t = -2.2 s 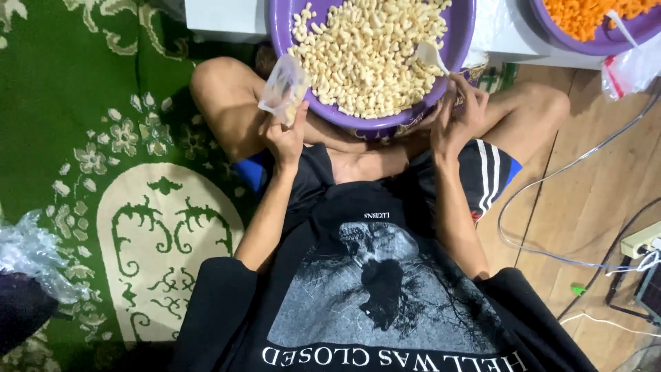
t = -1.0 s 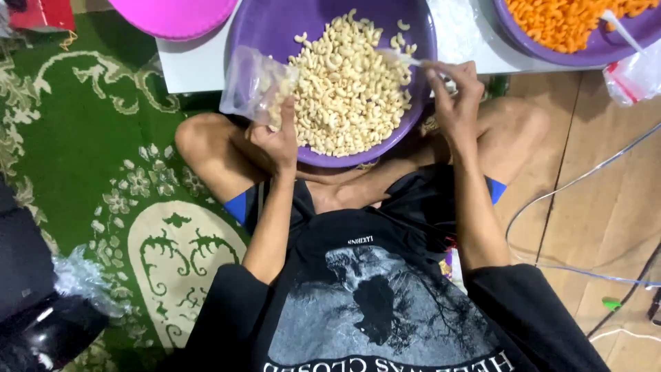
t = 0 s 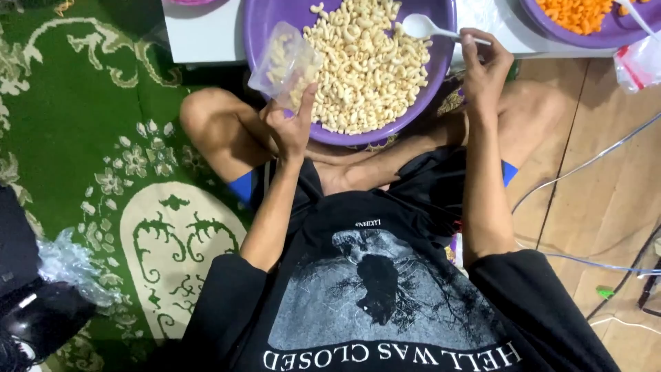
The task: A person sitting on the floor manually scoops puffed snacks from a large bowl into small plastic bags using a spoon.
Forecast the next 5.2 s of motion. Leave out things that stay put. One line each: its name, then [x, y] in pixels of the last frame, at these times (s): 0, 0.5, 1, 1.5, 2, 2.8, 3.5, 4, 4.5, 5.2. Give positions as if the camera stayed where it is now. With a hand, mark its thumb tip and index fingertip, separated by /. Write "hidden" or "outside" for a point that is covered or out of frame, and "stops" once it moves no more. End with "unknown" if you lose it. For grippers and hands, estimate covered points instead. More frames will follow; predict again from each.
small clear plastic bag: [286, 68] [282, 80] [286, 76] [332, 88] [367, 111] [363, 114] [355, 130] [354, 125] [356, 141] [365, 145]
white plastic spoon: [439, 32] [426, 27] [429, 35] [446, 48] [441, 93] [464, 109] [387, 106] stops
left hand: [315, 88]/[294, 74] [308, 103]/[289, 90] [312, 98]/[294, 84] [336, 110]/[322, 98] [363, 133]/[350, 122] [363, 144]/[360, 120] [356, 154]/[356, 125] [356, 149]/[353, 127] [356, 157]/[341, 149] [369, 151]/[339, 143]
right hand: [465, 35]/[460, 31] [445, 26]/[440, 23] [456, 31]/[453, 29] [480, 55]/[478, 45] [480, 87]/[477, 77] [523, 110]/[515, 105] [362, 167]/[356, 125] [368, 157]/[370, 136] [385, 168]/[383, 155] [381, 160]/[387, 149]

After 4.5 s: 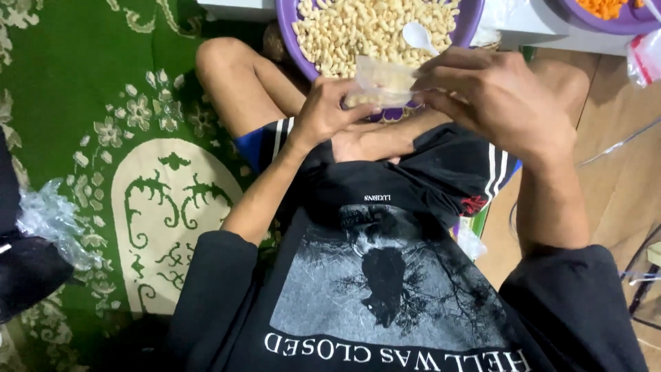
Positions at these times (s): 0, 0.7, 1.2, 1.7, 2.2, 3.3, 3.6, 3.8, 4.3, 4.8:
small clear plastic bag: [384, 83] [393, 89] [388, 66] [389, 59] [372, 65] [299, 43] [303, 30] [297, 46] [294, 38] [310, 39]
white plastic spoon: [430, 48] [430, 48] [430, 48] [430, 48] [430, 48] [440, 37] [452, 18] [442, 22] [420, 33] [421, 40]
left hand: [379, 108]/[363, 102] [396, 96]/[364, 90] [371, 59]/[372, 61] [384, 66]/[382, 51] [381, 87]/[365, 27] [328, 54]/[305, 29] [332, 49]/[312, 24] [325, 51]/[314, 51] [318, 57]/[297, 34] [343, 49]/[321, 30]
right hand: [418, 100]/[416, 88] [410, 101]/[415, 93] [415, 68]/[406, 57] [413, 60]/[408, 41] [402, 51]/[384, 44] [466, 36]/[462, 32] [481, 23]/[474, 21] [458, 30]/[449, 40] [451, 34]/[443, 30] [450, 37]/[440, 40]

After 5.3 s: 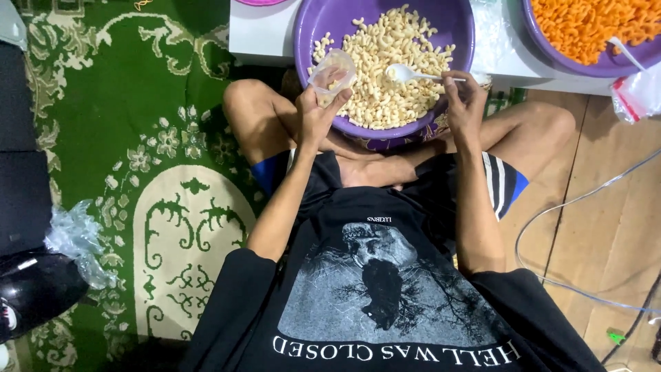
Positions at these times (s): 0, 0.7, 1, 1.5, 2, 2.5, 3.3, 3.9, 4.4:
small clear plastic bag: [332, 77] [331, 76] [330, 74] [372, 65] [373, 57] [270, 51] [266, 47] [294, 58] [357, 63]
white plastic spoon: [420, 75] [412, 70] [415, 68] [437, 39] [406, 55] [375, 40] [347, 27] [366, 28] [390, 53]
left hand: [354, 85]/[341, 70] [348, 91]/[338, 70] [347, 87]/[334, 65] [382, 88]/[376, 56] [382, 81]/[379, 57] [289, 61]/[275, 42] [283, 56]/[269, 37] [309, 70]/[297, 49] [369, 89]/[361, 64]
right hand: [446, 77]/[438, 73] [434, 70]/[429, 67] [442, 68]/[437, 65] [481, 39]/[478, 32] [450, 58]/[445, 66] [415, 12]/[414, 23] [365, 17]/[362, 19] [392, 18]/[388, 19] [428, 51]/[418, 50]

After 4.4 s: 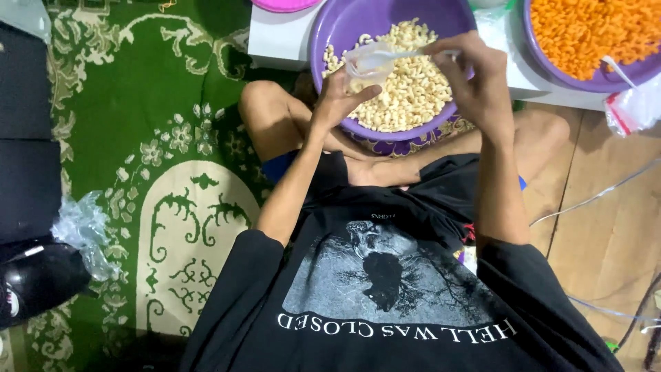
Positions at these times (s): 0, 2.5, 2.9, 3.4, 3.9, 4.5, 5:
small clear plastic bag: [369, 66] [346, 81] [348, 67] [348, 64] [367, 54] [382, 118] [378, 107]
white plastic spoon: [403, 55] hidden [407, 70] [406, 66] [432, 65] [412, 85] [421, 83]
left hand: [378, 91]/[371, 68] [357, 71]/[354, 53] [365, 61]/[358, 38] [367, 61]/[364, 43] [378, 68]/[373, 47] [391, 131]/[395, 113] [390, 121]/[391, 102]
right hand: [437, 54]/[428, 53] [417, 80]/[433, 64] [423, 79]/[420, 81] [416, 73]/[419, 71] [434, 63]/[436, 66] [406, 85]/[413, 82] [431, 76]/[426, 80]

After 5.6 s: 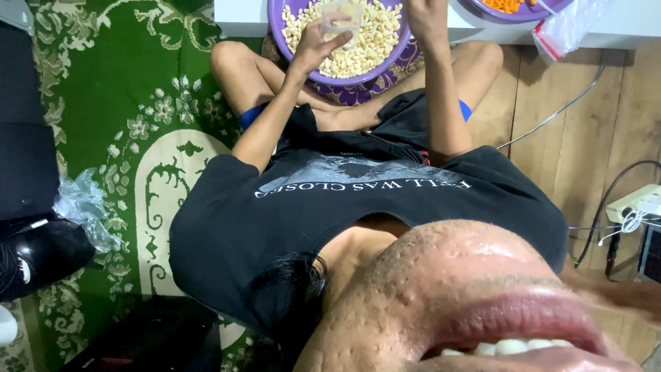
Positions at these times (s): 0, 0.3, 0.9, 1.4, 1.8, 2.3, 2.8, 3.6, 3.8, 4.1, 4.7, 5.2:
small clear plastic bag: [341, 23] [346, 28] [339, 20] [333, 13] [320, 33] [295, 23] [300, 24] [301, 40] [311, 49] [313, 42] [310, 34] [301, 40]
white plastic spoon: hidden hidden hidden outside outside [364, 42] [363, 43] [357, 41] [356, 41] [358, 39] [363, 27] [368, 30]
left hand: [352, 37]/[350, 19] [358, 42]/[354, 27] outside [342, 30]/outside [334, 40]/[330, 23] [309, 32]/[302, 10] [314, 37]/[306, 9] [319, 45]/[309, 26] [326, 58]/[318, 34] [330, 51]/[322, 30] [326, 41]/[315, 19] [318, 50]/[308, 27]
right hand: outside outside outside outside outside [365, 34]/[370, 41] [362, 38]/[366, 33] [363, 37]/[361, 35] [364, 33]/[363, 38] [366, 32]/[364, 32] [374, 23]/[370, 20] [379, 28]/[376, 26]

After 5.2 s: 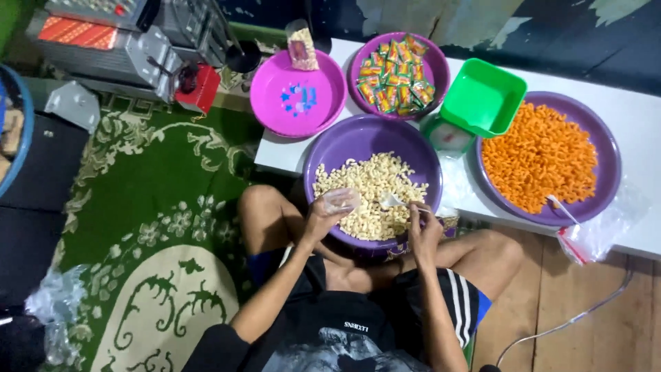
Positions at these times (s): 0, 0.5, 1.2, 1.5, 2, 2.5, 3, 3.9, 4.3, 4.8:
small clear plastic bag: [340, 200] [342, 198] [341, 198] [343, 190] [341, 193] [345, 188] [346, 195] [355, 195] [341, 196] [344, 197]
white plastic spoon: [404, 205] [405, 208] [400, 214] [407, 203] [401, 200] [402, 195] [406, 195] [426, 188] [409, 208] [407, 203]
left hand: [354, 213]/[349, 191] [356, 209]/[350, 189] [356, 203]/[349, 185] [354, 201]/[348, 180] [356, 202]/[347, 182] [361, 198]/[354, 179] [358, 205]/[352, 180] [366, 208]/[366, 187] [356, 202]/[353, 186] [357, 207]/[351, 191]
right hand: [414, 206]/[411, 202] [409, 208]/[406, 206] [404, 212]/[402, 209] [416, 209]/[413, 205] [410, 200]/[408, 199] [414, 197]/[410, 193] [422, 195]/[419, 192] [439, 199]/[436, 196] [418, 215]/[418, 206] [411, 209]/[413, 207]

